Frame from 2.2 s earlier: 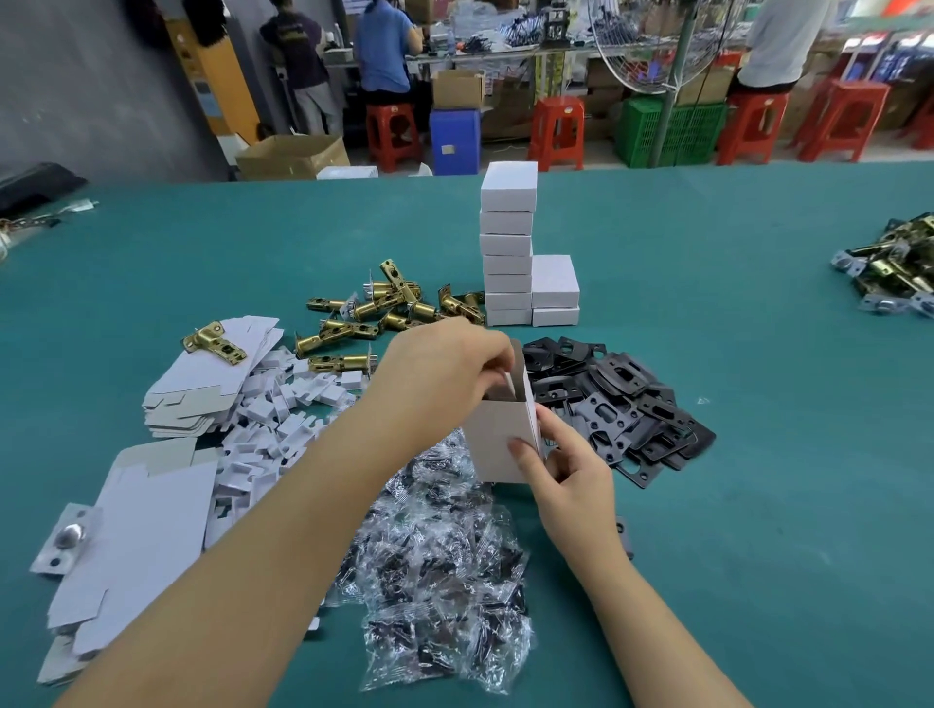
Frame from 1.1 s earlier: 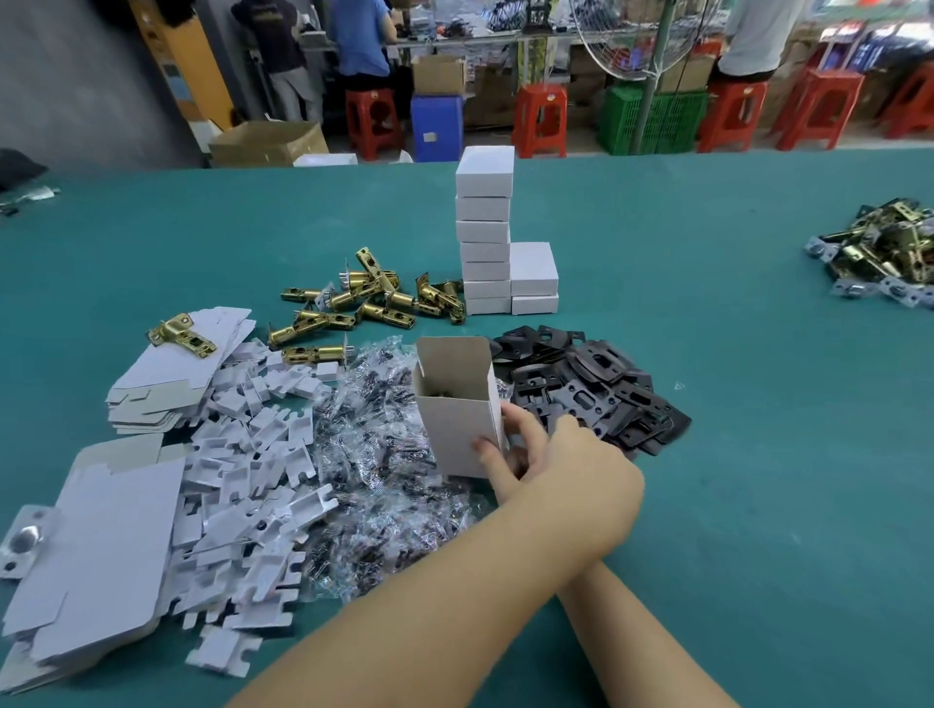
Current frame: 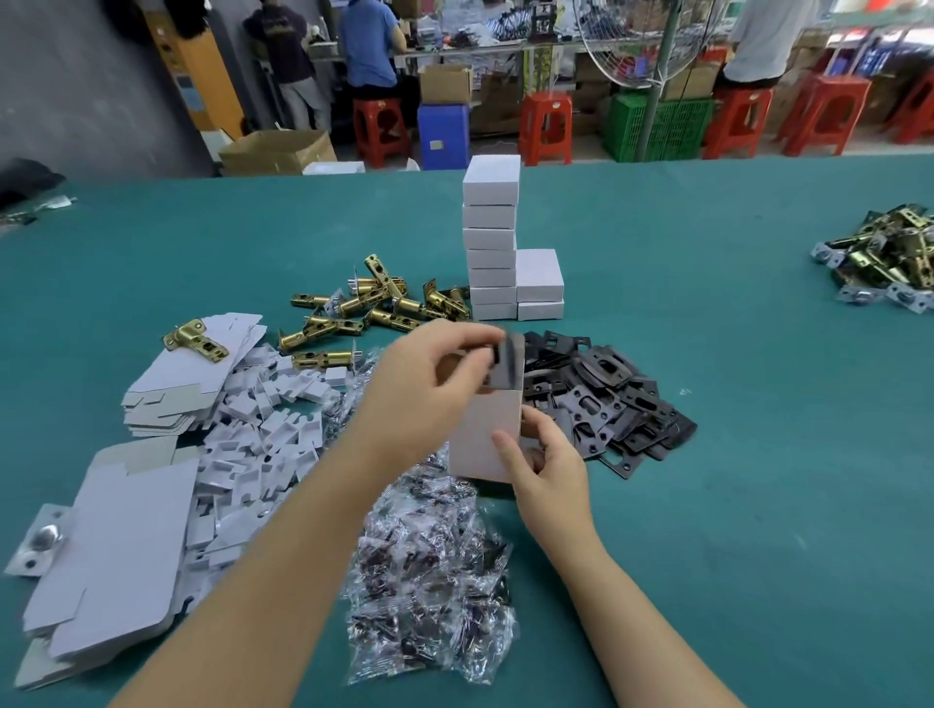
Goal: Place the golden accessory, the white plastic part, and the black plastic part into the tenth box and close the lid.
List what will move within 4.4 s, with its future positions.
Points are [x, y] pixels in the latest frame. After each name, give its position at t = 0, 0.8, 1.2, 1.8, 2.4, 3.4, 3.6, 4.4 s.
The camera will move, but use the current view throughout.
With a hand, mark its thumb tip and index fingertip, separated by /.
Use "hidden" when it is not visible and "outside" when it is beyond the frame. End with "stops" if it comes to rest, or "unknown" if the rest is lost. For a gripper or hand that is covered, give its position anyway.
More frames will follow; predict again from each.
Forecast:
black strike plate: [496, 358] [422, 353] [462, 373] hidden hidden hidden hidden hidden
small clear bag of screws: hidden hidden hidden hidden hidden [384, 418] [402, 417] [423, 368]
left hand: [476, 354]/[503, 331] [407, 339]/[426, 342] [444, 357]/[463, 319] [496, 386]/[495, 408] [386, 432]/[377, 425] [374, 407]/[375, 405] [393, 411]/[393, 413] [412, 369]/[418, 354]

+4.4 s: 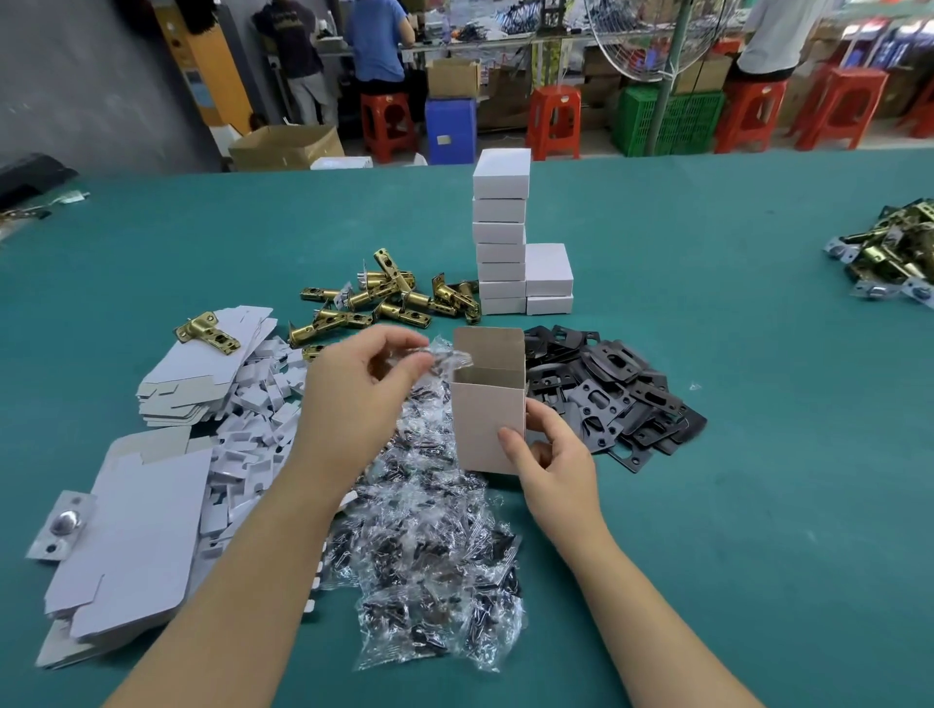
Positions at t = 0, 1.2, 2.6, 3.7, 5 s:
white cardboard box: [489, 404] [488, 407] [503, 431] [506, 447] [507, 438]
left hand: [424, 361]/[430, 346] [495, 351]/[477, 385] [504, 386]/[516, 379] [505, 405]/[532, 387] [503, 444]/[512, 399]
right hand: [502, 428]/[509, 398] [498, 430]/[505, 397] [526, 422]/[530, 384] [542, 414]/[535, 391] [552, 410]/[533, 385]

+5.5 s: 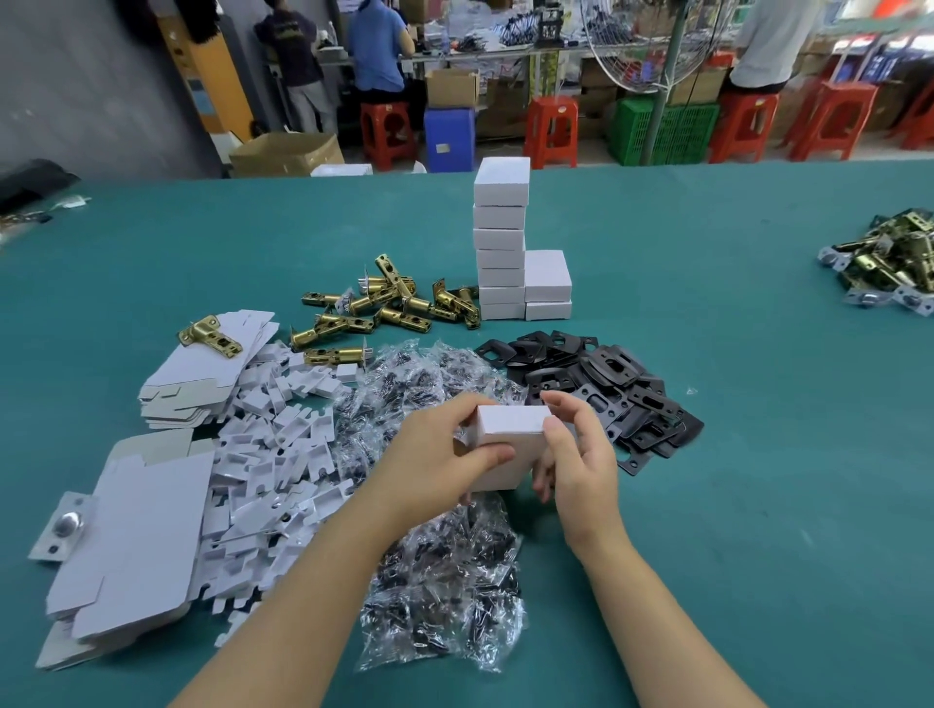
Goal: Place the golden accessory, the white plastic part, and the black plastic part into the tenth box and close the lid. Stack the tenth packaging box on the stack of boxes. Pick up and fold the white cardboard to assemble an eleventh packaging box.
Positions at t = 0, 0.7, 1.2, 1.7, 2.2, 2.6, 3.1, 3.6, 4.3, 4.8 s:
white cardboard box: [508, 442] [515, 370] [575, 262] [556, 259] [545, 257] stops
white folding cardboard box: [134, 531] [134, 531] [134, 531] [134, 531] [134, 531] [134, 531] [134, 531] [134, 531] [185, 547] [438, 351]
left hand: [507, 447]/[509, 412] [477, 408]/[522, 370] [462, 379]/[473, 363] [466, 380]/[479, 367] [465, 380]/[478, 369] [469, 382]/[484, 376] [440, 359]/[458, 358] [254, 431]/[237, 408] [138, 466]/[154, 450] [412, 397]/[414, 328]
right hand: [550, 418]/[540, 397] [536, 376]/[524, 402] [588, 271]/[584, 281] [571, 269]/[576, 274] [569, 266]/[583, 254] [449, 516]/[466, 464] [468, 473]/[471, 454] [411, 539]/[415, 483] [495, 484]/[480, 464] [434, 423]/[441, 377]

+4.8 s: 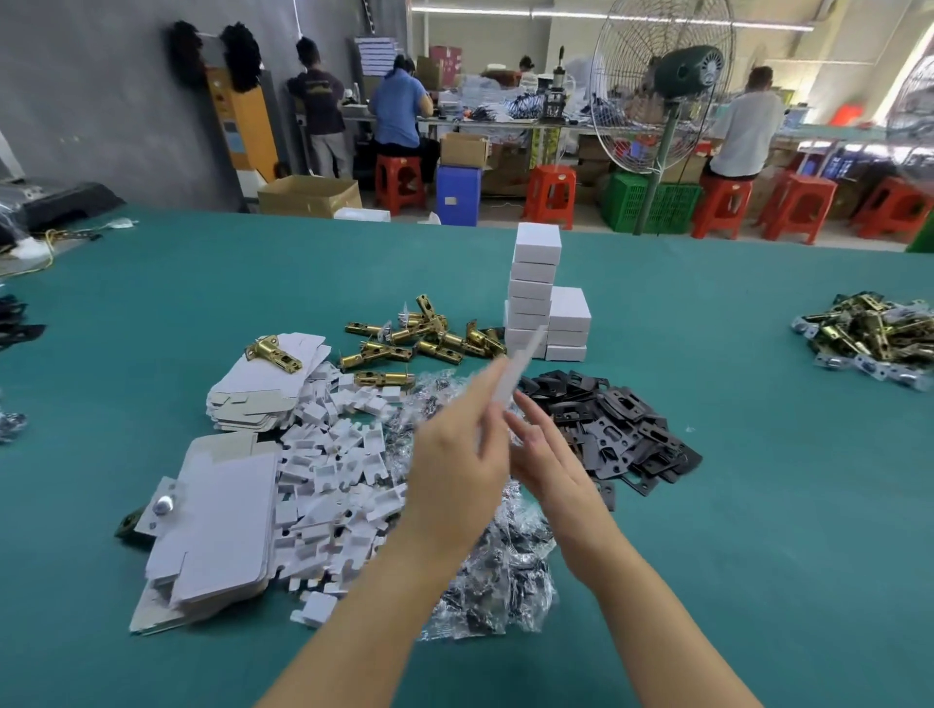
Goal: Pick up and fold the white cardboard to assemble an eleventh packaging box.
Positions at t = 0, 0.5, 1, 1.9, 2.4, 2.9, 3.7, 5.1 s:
white folding cardboard box: [517, 371] [537, 474] [522, 437] [532, 434] [535, 435] [518, 443] [508, 458] [513, 486]
left hand: [499, 403]/[504, 352] [522, 439]/[522, 388] [535, 402]/[515, 389] [533, 415]/[515, 388] [540, 415]/[486, 354] [503, 426]/[509, 395] [503, 421]/[493, 401] [498, 411]/[478, 402]
right hand: [512, 426]/[506, 394] [549, 448]/[526, 447] [561, 415]/[530, 405] [557, 411]/[510, 423] [555, 403]/[512, 403] [527, 424]/[518, 417] [532, 422]/[536, 384] [528, 421]/[537, 401]

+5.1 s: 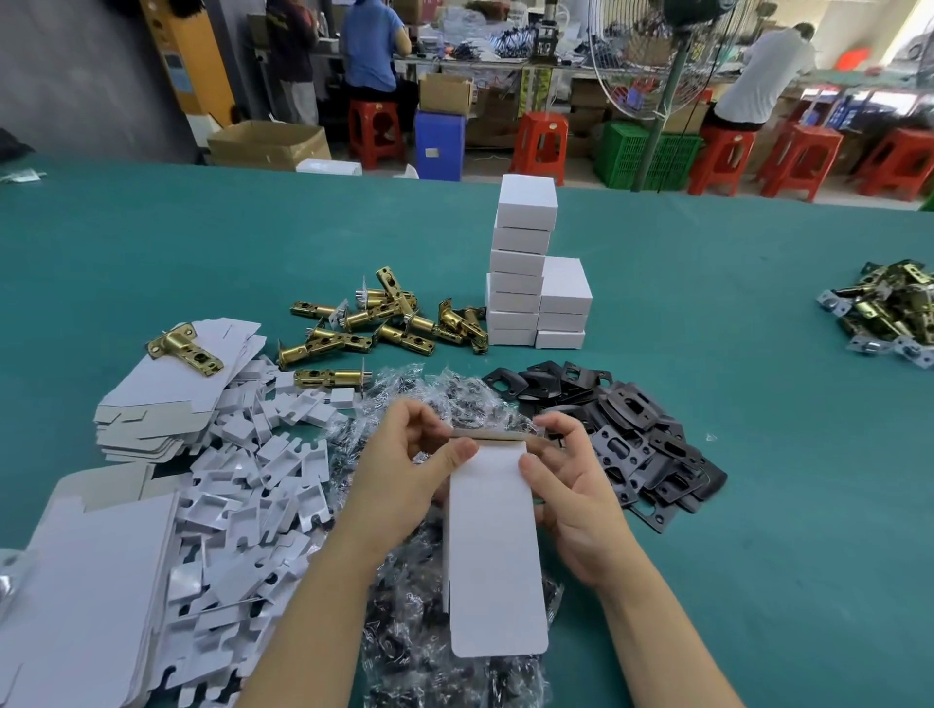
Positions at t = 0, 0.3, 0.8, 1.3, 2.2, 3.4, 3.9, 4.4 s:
white folding cardboard box: [493, 533] [496, 539] [507, 542] [506, 531] [512, 539] [524, 547] [527, 500] [510, 413]
left hand: [472, 440]/[446, 429] [472, 442]/[464, 445] [471, 439]/[493, 433] [462, 423]/[483, 415] [449, 438]/[484, 419] [494, 482]/[495, 415] [468, 464]/[492, 400] [480, 456]/[474, 414]
right hand: [513, 453]/[526, 422] [518, 458]/[505, 437] [515, 456]/[510, 416] [508, 479]/[490, 442] [509, 485]/[489, 450] [514, 488]/[492, 458] [535, 462]/[516, 428] [532, 446]/[509, 439]

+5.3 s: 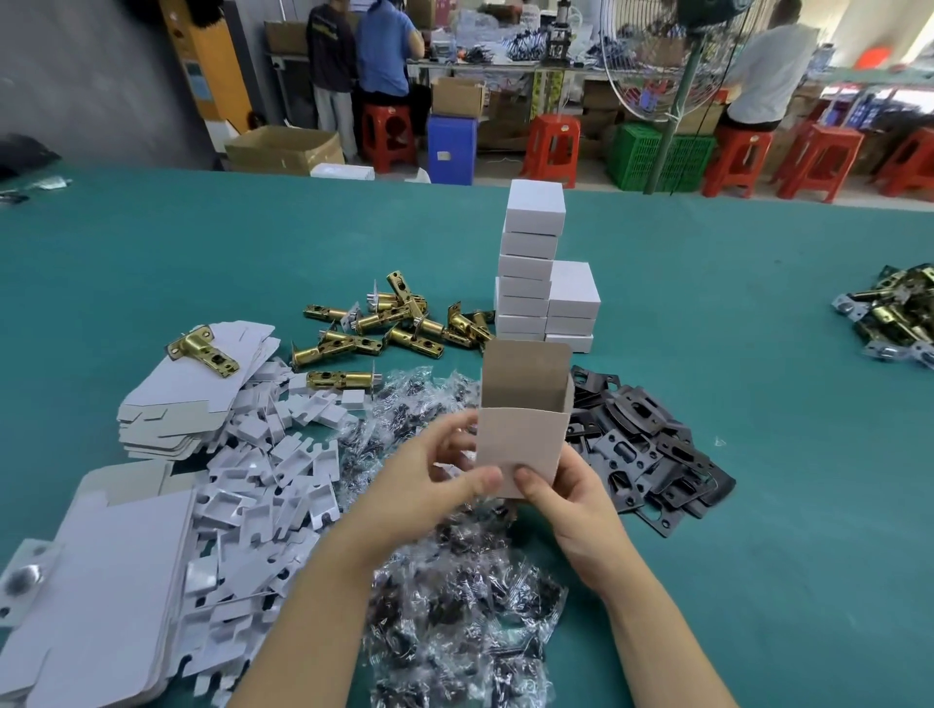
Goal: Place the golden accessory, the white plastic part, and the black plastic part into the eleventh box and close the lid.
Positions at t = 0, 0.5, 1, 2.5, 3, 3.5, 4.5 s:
left hand: [503, 471]/[495, 422] [319, 393]/[335, 367] [342, 355]/[347, 337] [475, 356]/[487, 367] [298, 411]/[316, 376] [299, 403]/[310, 392] [502, 361]/[505, 367]
right hand: [515, 466]/[511, 428] [503, 468]/[501, 434] [501, 471]/[501, 436] [513, 468]/[515, 447] [513, 467]/[515, 442] [516, 462]/[515, 433] [511, 468]/[505, 440]

